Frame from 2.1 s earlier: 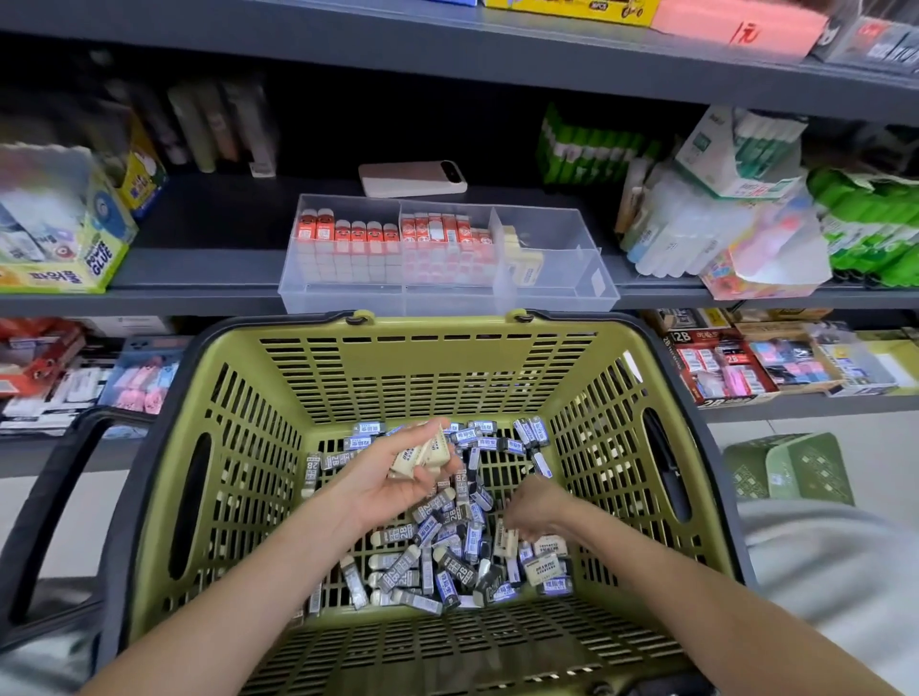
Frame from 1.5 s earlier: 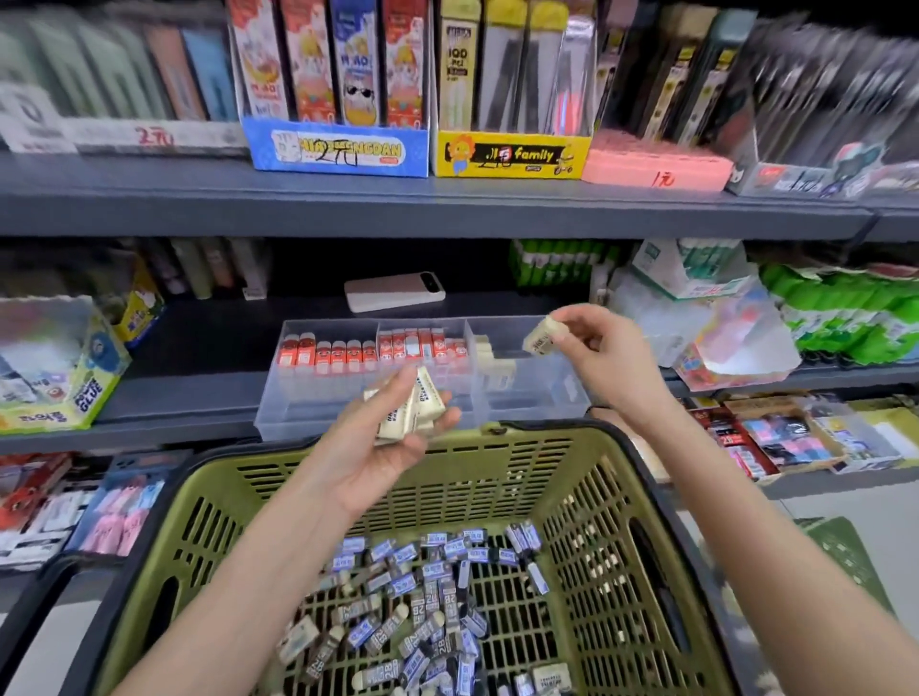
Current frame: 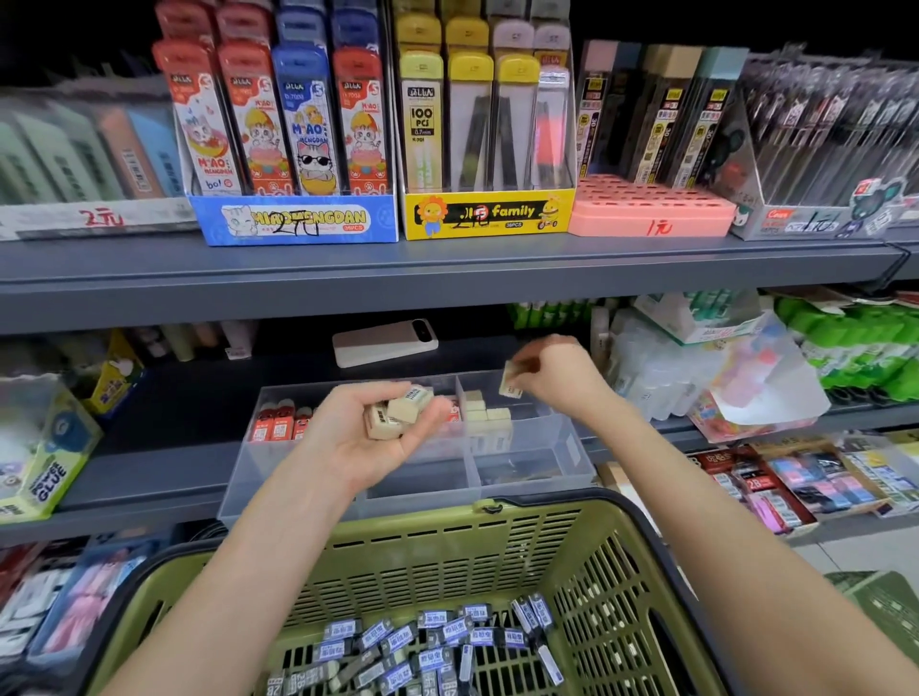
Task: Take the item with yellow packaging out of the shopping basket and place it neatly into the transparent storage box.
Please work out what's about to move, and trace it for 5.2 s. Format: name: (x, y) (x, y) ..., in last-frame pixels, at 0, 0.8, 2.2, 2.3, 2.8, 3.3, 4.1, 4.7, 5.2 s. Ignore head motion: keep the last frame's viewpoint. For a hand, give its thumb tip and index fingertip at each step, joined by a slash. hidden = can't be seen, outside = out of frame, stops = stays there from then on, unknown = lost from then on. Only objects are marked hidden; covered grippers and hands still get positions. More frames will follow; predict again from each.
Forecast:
handful of yellow erasers: (398, 412) (412, 403) (436, 426) (433, 425) (437, 398) (463, 408) (520, 414) hidden hidden
yellow eraser: hidden (456, 400) (476, 376) (518, 367) (522, 414) hidden hidden hidden hidden
left hand: (419, 390)/(435, 386) (451, 412)/(454, 388) (475, 386)/(471, 387) (467, 384)/(466, 395) (451, 401)/(441, 395) (479, 426)/(466, 391) (507, 483)/(483, 429) (408, 634)/(402, 617) outside
right hand: (512, 375)/(511, 366) (454, 391)/(446, 401) (481, 386)/(482, 391) (520, 361)/(520, 362) (525, 398)/(514, 411) (491, 382)/(492, 413) (523, 390)/(504, 397) outside/(510, 688) outside

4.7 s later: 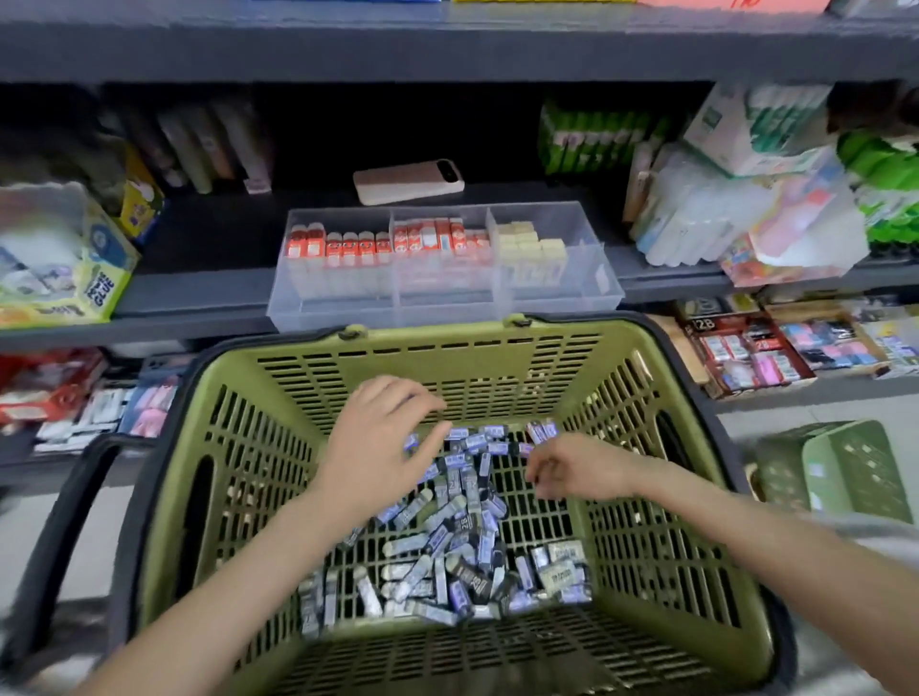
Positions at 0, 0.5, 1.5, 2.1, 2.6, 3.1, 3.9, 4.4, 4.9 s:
handful of yellow and brown erasers: (561, 567) (556, 575) (283, 448) (273, 439) (274, 446) (328, 464) (302, 461) (295, 462) (358, 410)
brown-sleeved eraser: hidden hidden hidden hidden hidden hidden hidden (395, 478) (402, 365)
left hand: (446, 418)/(439, 411) (455, 501)/(461, 487) (317, 410)/(324, 399) (308, 382)/(316, 401) (309, 397)/(312, 407) (355, 429)/(345, 415) (347, 426)/(343, 406) (344, 412)/(346, 412) (393, 351)/(410, 344)
right hand: (541, 486)/(526, 478) (560, 601)/(554, 535) (440, 588)/(420, 550) (378, 529)/(385, 503) (342, 527)/(346, 504) (363, 520)/(369, 484) (398, 575)/(399, 526) (392, 494)/(387, 493) (382, 378)/(386, 361)

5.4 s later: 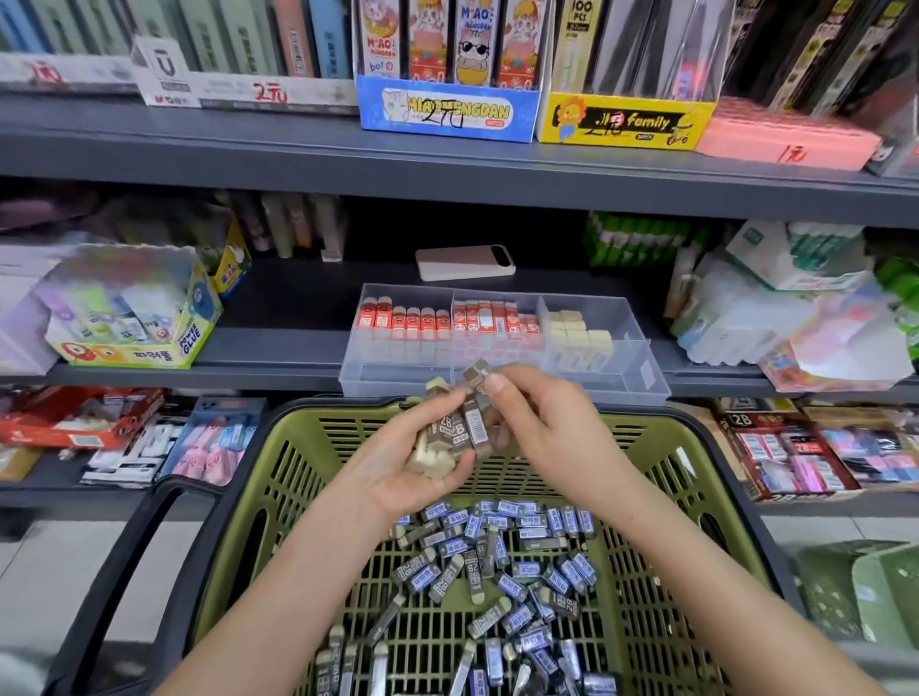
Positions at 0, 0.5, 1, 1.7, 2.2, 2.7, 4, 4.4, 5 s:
handful of yellow and brown erasers: (439, 442) (327, 389) (287, 355) (283, 359) (286, 358) (298, 361) stops
brown-sleeved eraser: (481, 382) (448, 330) (379, 357) (370, 380) (364, 376) hidden (361, 377) stops
brown-sleeved eraser: (477, 425) (371, 361) (318, 320) (313, 324) (316, 326) (333, 337) (377, 377) stops
brown-sleeved eraser: hidden hidden hidden hidden hidden hidden hidden (313, 330) (399, 372)
left hand: (476, 403)/(490, 414) (352, 345)/(356, 347) (297, 304)/(299, 312) (291, 312)/(292, 315) (296, 314)/(296, 315) (317, 328)/(319, 317) (300, 311)/(322, 310) (305, 314)/(327, 307) (303, 316)/(320, 314)
right hand: (484, 376)/(470, 399) (435, 319)/(441, 335) (368, 341)/(386, 345) (388, 379)/(391, 378) (362, 381)/(376, 375) (326, 334)/(331, 351) (360, 325)/(359, 348) (315, 336)/(323, 346) (410, 368)/(413, 379)

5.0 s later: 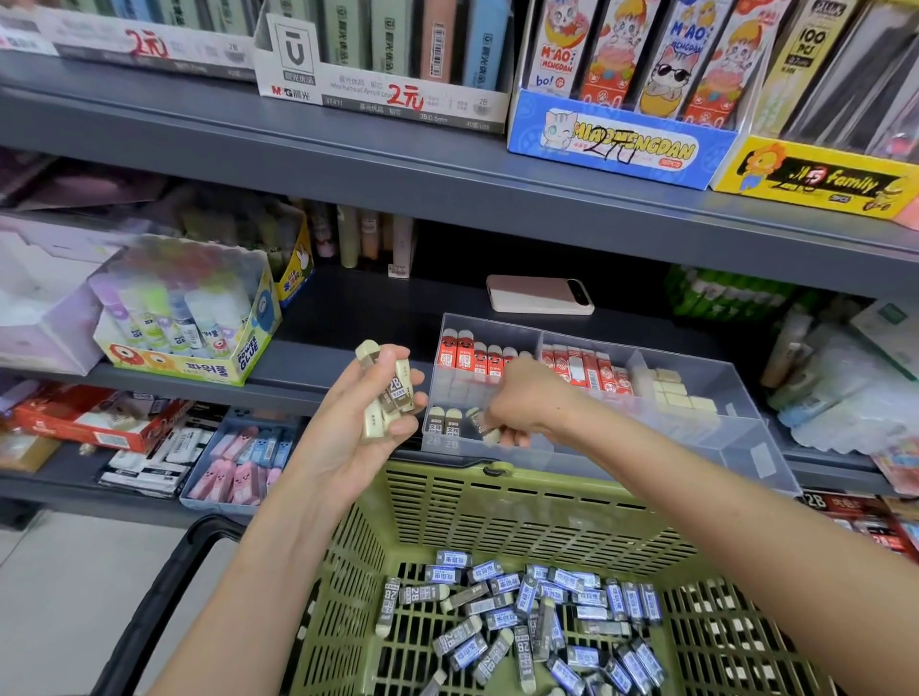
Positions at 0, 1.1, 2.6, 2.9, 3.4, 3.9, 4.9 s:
handful of yellow and brown erasers: (385, 400) (383, 404) (385, 405) (394, 406) (567, 463) (641, 412) (657, 419)
yellow eraser: hidden hidden hidden (415, 382) (654, 404) (694, 381) hidden
brown-sleeved eraser: (395, 385) (396, 382) (487, 428) stops
left hand: (395, 355)/(413, 355) (377, 341)/(417, 354) (385, 343)/(425, 349) (385, 332)/(436, 323) (629, 392)/(614, 409) (658, 393)/(656, 381) (661, 426)/(690, 396)
right hand: (490, 419)/(496, 434) (478, 396)/(457, 397) (475, 415)/(498, 430) (441, 360)/(433, 362) (669, 407)/(667, 364) (710, 371)/(690, 362) (781, 342)/(761, 347)

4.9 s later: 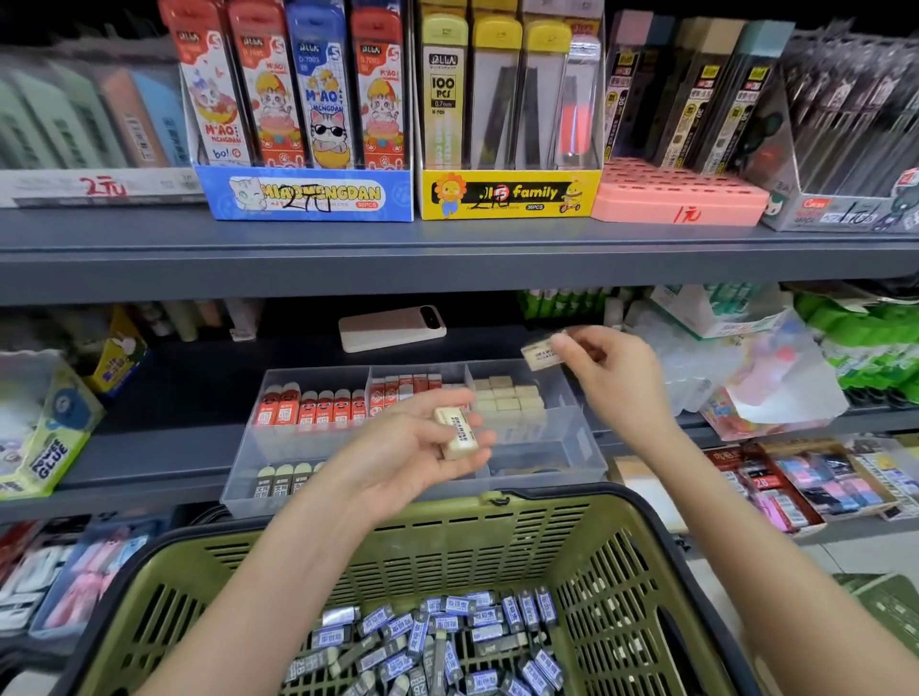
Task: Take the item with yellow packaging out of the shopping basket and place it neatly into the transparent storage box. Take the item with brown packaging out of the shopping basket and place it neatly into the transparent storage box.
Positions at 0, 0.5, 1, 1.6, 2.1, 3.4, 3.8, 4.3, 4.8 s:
handful of yellow and brown erasers: (455, 432) (444, 412) (461, 412) (544, 383) (556, 393) hidden hidden hidden hidden
yellow eraser: (543, 353) (525, 377) (523, 377) hidden hidden hidden hidden hidden hidden
left hand: (459, 438)/(483, 403) (436, 415)/(449, 401) (450, 408)/(460, 396) (503, 402)/(513, 398) (474, 450)/(468, 431) (319, 620)/(322, 617) outside/(375, 682) (397, 689)/(391, 687) (389, 693)/(406, 674)
right hand: (554, 335)/(548, 341) (516, 368)/(522, 364) (534, 359)/(514, 345) (554, 384)/(552, 362) (541, 394)/(542, 371) (474, 646)/(477, 623) (495, 652)/(508, 651) (468, 642)/(469, 659) (398, 658)/(433, 677)

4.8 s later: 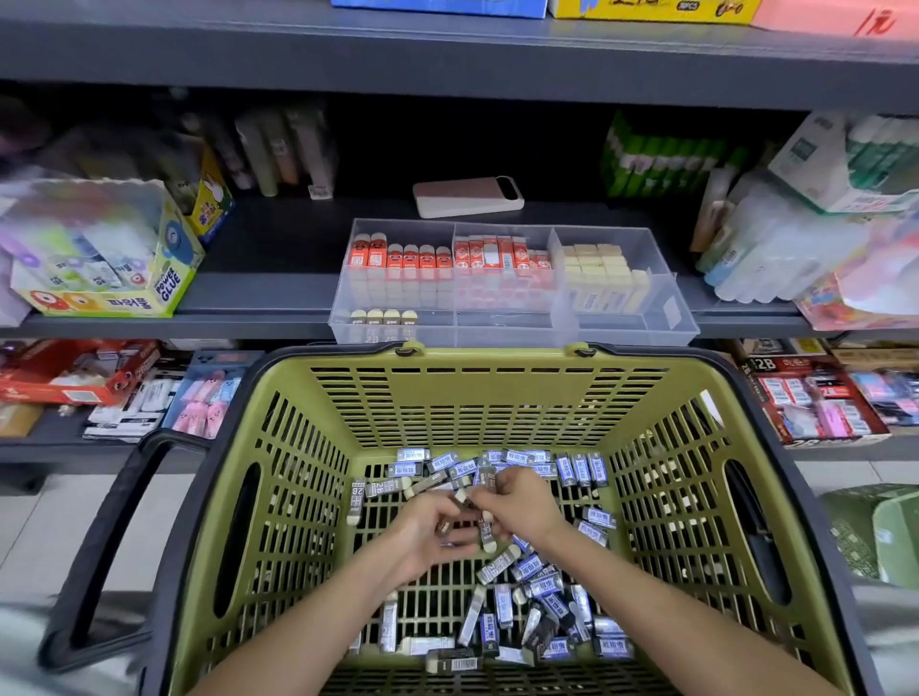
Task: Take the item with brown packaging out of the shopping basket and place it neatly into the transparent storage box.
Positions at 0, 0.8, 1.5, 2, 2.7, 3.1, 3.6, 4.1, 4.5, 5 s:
handful of brown-sleeved erasers: (451, 517) (417, 504) (422, 483) (387, 372) (270, 278) (270, 283) (270, 282) (261, 290) (280, 299) (278, 291)
brown-sleeved eraser: hidden (490, 507) (476, 482) (438, 430) (432, 316) stops
brown-sleeved eraser: hidden (479, 519) (462, 468) (431, 378) (336, 282) (333, 284) (339, 278) (422, 305) (424, 317) (405, 312)
left hand: (458, 514)/(471, 503) (447, 479)/(441, 479) (475, 482)/(456, 470) (444, 408)/(424, 379) (328, 265)/(299, 269) (333, 268)/(296, 271) (334, 265)/(303, 273) (280, 248)/(284, 275) (295, 272)/(280, 272) (312, 278)/(308, 255)
right hand: (467, 488)/(499, 504) (458, 531)/(501, 506) (442, 499)/(461, 469) (445, 415)/(442, 381) (416, 299)/(419, 282) (411, 309)/(441, 305) (362, 294)/(363, 297) (422, 287)/(420, 283) (413, 301)/(415, 293) (363, 249)/(359, 251)

